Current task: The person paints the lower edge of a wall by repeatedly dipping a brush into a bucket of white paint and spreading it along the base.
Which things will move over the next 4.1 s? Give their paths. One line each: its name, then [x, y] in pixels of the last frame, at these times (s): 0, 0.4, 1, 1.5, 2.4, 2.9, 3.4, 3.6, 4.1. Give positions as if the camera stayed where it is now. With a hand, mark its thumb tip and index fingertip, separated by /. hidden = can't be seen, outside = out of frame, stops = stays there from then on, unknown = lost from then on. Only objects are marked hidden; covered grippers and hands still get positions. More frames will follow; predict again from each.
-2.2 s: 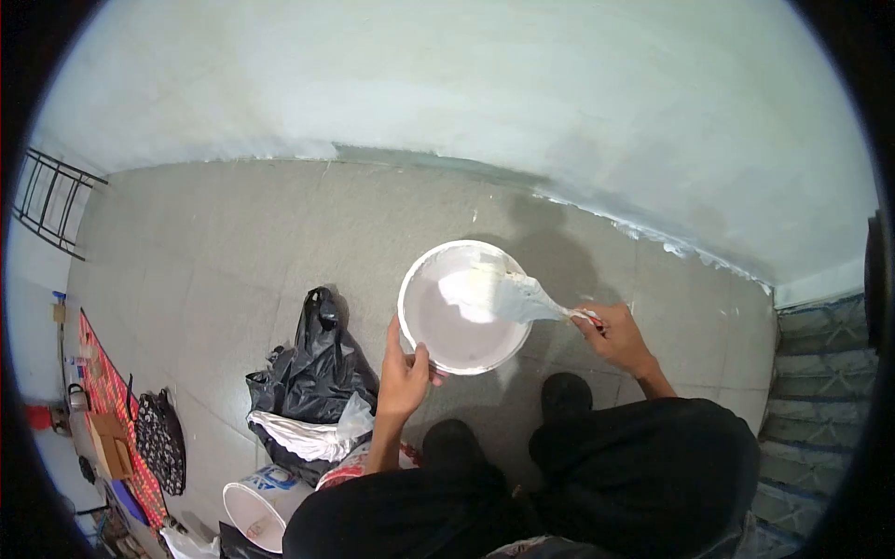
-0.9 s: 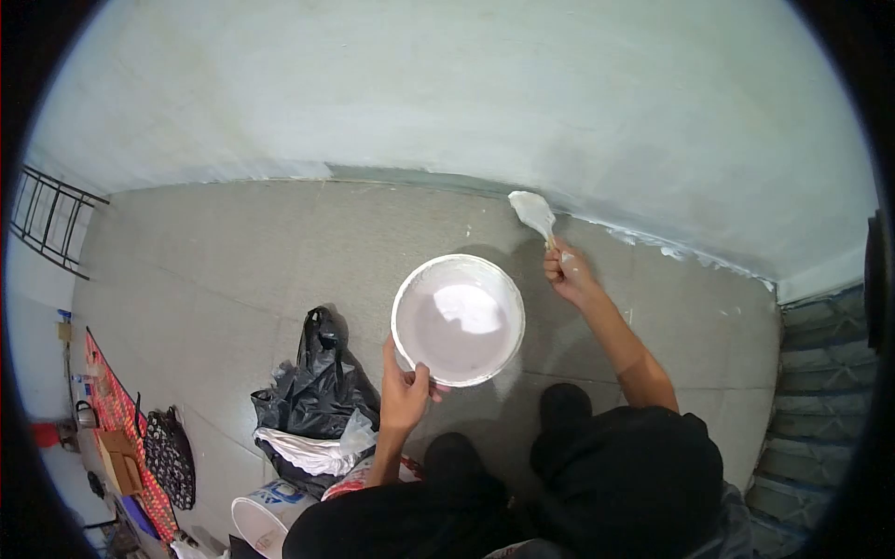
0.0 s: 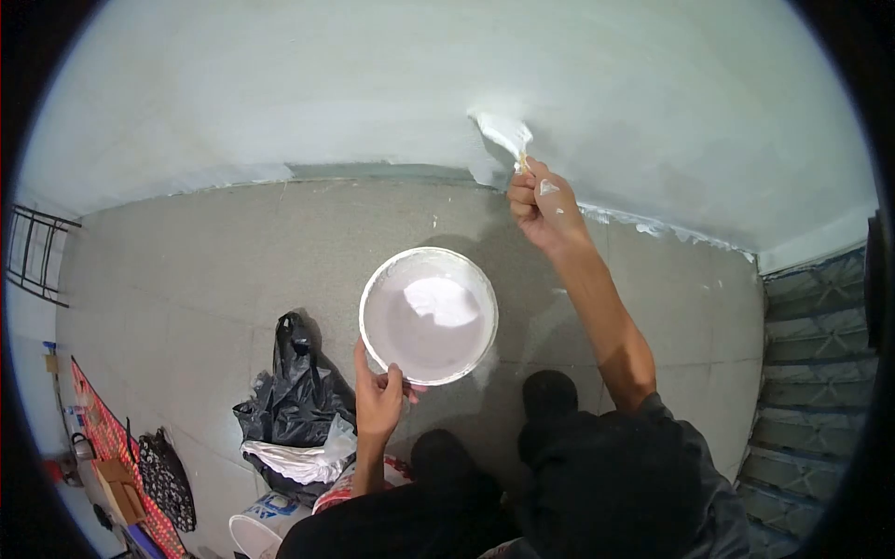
wide paintbrush coated in white paint: [512, 140] [498, 156] [485, 204] [506, 191] [519, 156] [504, 202] [511, 192] [517, 170] [483, 128]
right hand: [528, 158]/[531, 176] [504, 197]/[492, 217] [491, 225]/[484, 240] [512, 204]/[516, 213] [533, 199]/[523, 220] [510, 228]/[505, 243] [518, 207]/[516, 222] [528, 184]/[528, 201] [497, 174]/[490, 201]

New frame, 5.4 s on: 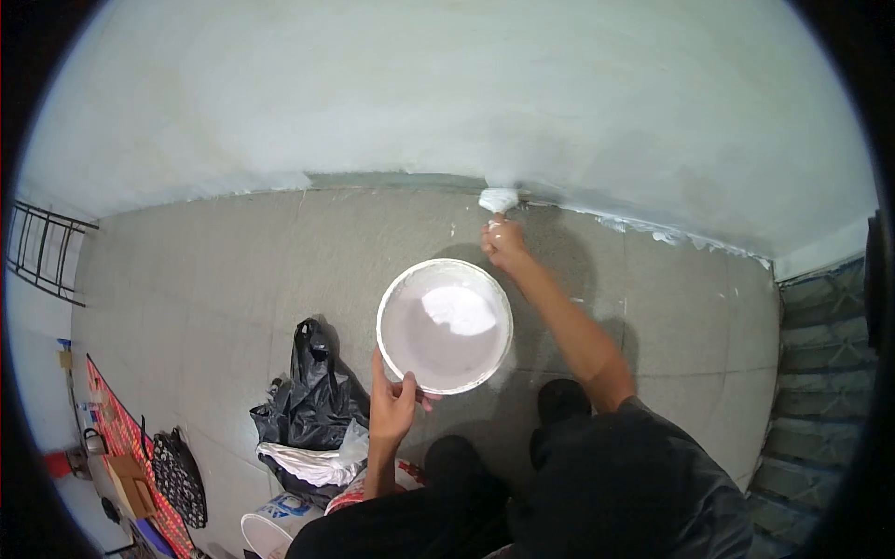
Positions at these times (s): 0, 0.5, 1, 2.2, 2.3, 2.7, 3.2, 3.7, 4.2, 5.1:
wide paintbrush coated in white paint: [498, 203] [522, 200] [553, 152] [546, 217] [560, 217] [530, 208] [511, 222] [474, 280] [415, 306] [295, 345]
white bucket of paint: [445, 326] [444, 326] [444, 326] [443, 326] [443, 327] [443, 327] [443, 327] [443, 327] [411, 332] [286, 362]
red and white printed bucket: [357, 488] [357, 488] [357, 488] [357, 488] [357, 488] [343, 506] outside hidden hidden outside
left hand: [411, 374]/[385, 343] [410, 375]/[387, 344] [410, 375]/[385, 342] [408, 372]/[387, 344] [404, 383]/[387, 357] [399, 490]/[375, 475] [378, 544]/[364, 546] [386, 358]/[382, 358] [362, 343]/[355, 352] [215, 349]/[216, 356]
right hand: [492, 210]/[486, 222] [535, 213]/[534, 220] [575, 173]/[573, 190] [552, 239]/[546, 251] [573, 245]/[568, 261] [571, 243]/[560, 270] [563, 249]/[566, 280] [532, 267]/[580, 279] [456, 307]/[458, 304] [298, 331]/[304, 330]

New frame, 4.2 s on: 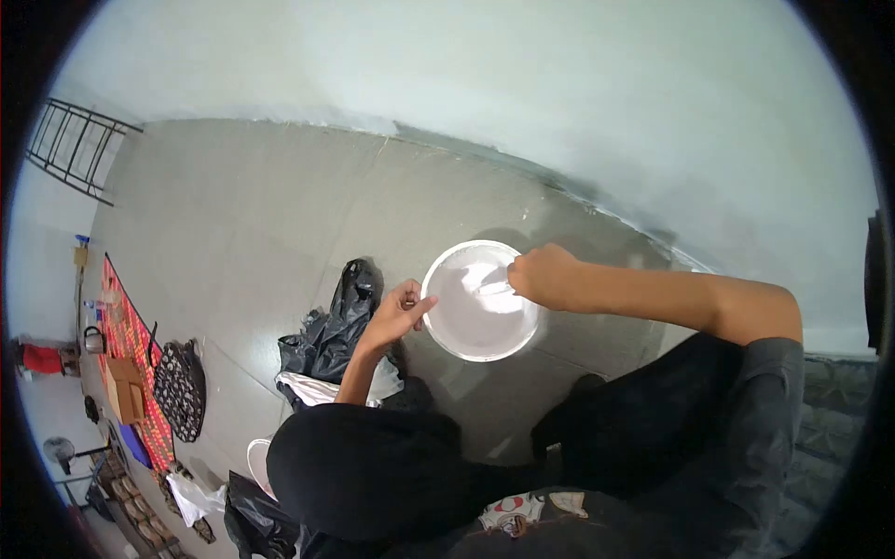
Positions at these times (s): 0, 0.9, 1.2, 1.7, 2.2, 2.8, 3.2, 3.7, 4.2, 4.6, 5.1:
wide paintbrush coated in white paint: [495, 278] [365, 286] [361, 287] [365, 287] [375, 277] [375, 301] [373, 301] [390, 269] [518, 171] [545, 195] [549, 185]
white bucket of paint: [481, 299] [355, 302] [356, 302] [351, 302] [351, 302] [351, 302] [351, 302] [373, 287] [403, 258] [418, 253] [411, 248]
left hand: [434, 299]/[424, 306] [281, 275]/[273, 281] [306, 229]/[292, 225] [290, 239]/[282, 222] [285, 237]/[282, 229] [287, 247]/[290, 234] [302, 279]/[308, 270] [338, 257]/[348, 250] [376, 207]/[376, 196] [402, 194]/[396, 192] [384, 194]/[382, 190]
right hand: [531, 289]/[532, 286] [371, 274]/[376, 274] [370, 281]/[374, 279] [366, 307]/[371, 306] [385, 270]/[413, 269] [413, 315]/[428, 310] [416, 319]/[425, 309] [446, 294]/[448, 317] [542, 204]/[539, 222] [544, 208]/[543, 217] [548, 192]/[548, 195]

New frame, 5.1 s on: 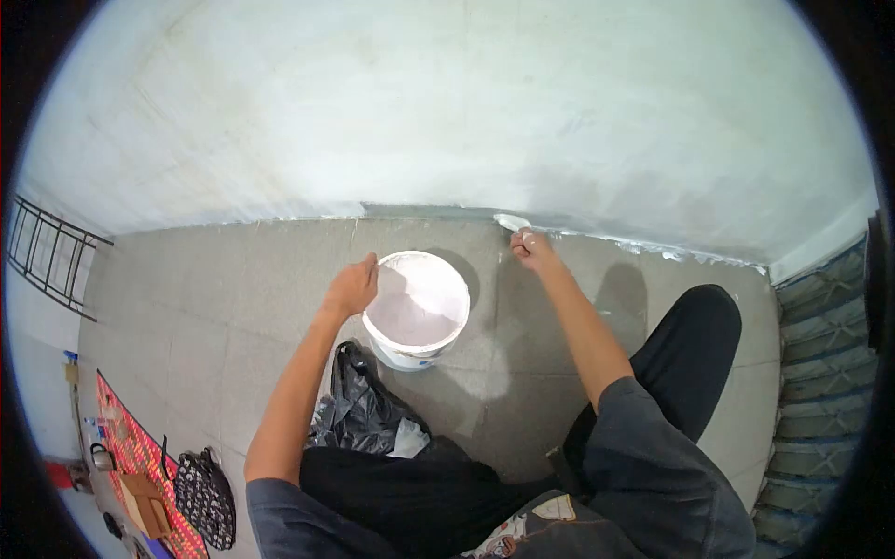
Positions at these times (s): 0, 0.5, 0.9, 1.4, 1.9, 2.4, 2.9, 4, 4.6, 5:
wide paintbrush coated in white paint: [515, 224] [522, 190] [510, 204] [505, 238] [515, 205] [528, 204] [567, 245] [525, 228] [502, 224] [394, 225]
white bucket of paint: [415, 307] [389, 318] [390, 316] [392, 318] [391, 317] [393, 316] [391, 319] [391, 315] [390, 319] [374, 323]
left hand: [376, 268]/[372, 265] [354, 284]/[353, 282] [353, 284]/[353, 280] [354, 282]/[351, 278] [353, 283]/[352, 280] [354, 284]/[352, 284] [354, 283]/[352, 284] [354, 283]/[353, 284] [351, 288]/[348, 290] [333, 305]/[330, 308]
right hand: [515, 230]/[516, 233] [526, 207]/[517, 225] [513, 236]/[506, 248] [506, 254]/[498, 267] [521, 219]/[510, 235] [531, 236]/[529, 251] [556, 263]/[555, 270] [540, 254]/[543, 256] [483, 242]/[482, 246] [399, 244]/[401, 247]

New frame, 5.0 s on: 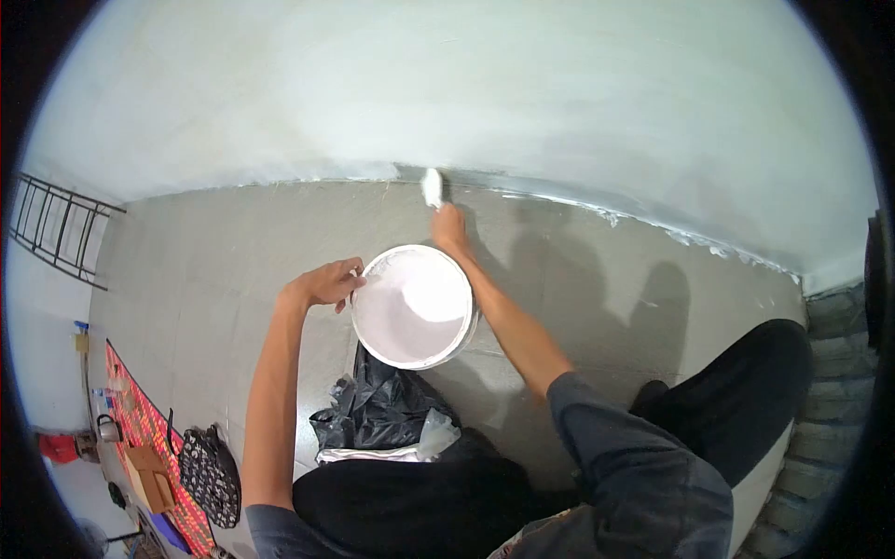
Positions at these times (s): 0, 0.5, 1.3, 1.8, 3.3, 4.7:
wide paintbrush coated in white paint: [434, 190] [436, 177] [468, 188] [384, 183] [434, 309] [447, 285]
white bucket of paint: [413, 306] [404, 304] [403, 304] [401, 305] [433, 302] [414, 294]
left hand: [361, 280]/[357, 283] [353, 285]/[346, 285] [353, 287]/[346, 286] [353, 285]/[346, 286] [384, 269]/[375, 270] [357, 267]/[360, 263]
right hand: [439, 212]/[440, 215] [461, 194]/[465, 196] [457, 208]/[460, 214] [395, 194]/[402, 196] [464, 315]/[463, 314] [505, 312]/[500, 293]

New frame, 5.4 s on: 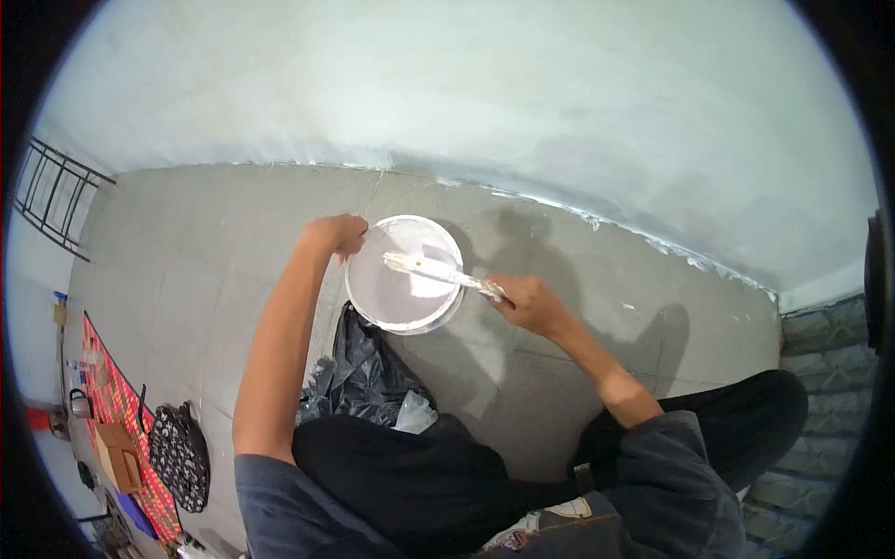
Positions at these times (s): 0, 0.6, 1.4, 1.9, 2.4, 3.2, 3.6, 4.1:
wide paintbrush coated in white paint: [436, 271] [441, 219] [452, 228] [526, 203] [526, 194] [534, 177] [516, 200] [524, 177]
white bucket of paint: [404, 274] [405, 276] [408, 268] [415, 261] stops
left hand: [352, 241]/[355, 243] [358, 242]/[354, 243] [364, 228]/[360, 232] [372, 224]/[369, 227] [373, 223]/[370, 227] [374, 225]/[370, 228] [372, 225]/[368, 229] [367, 230]/[364, 233]
right hand: [491, 301]/[488, 282] [486, 252]/[483, 266] [500, 254]/[502, 277] [539, 223]/[536, 235] [530, 209]/[523, 214] [535, 211]/[525, 226] [516, 220]/[508, 234] [528, 186]/[521, 196]

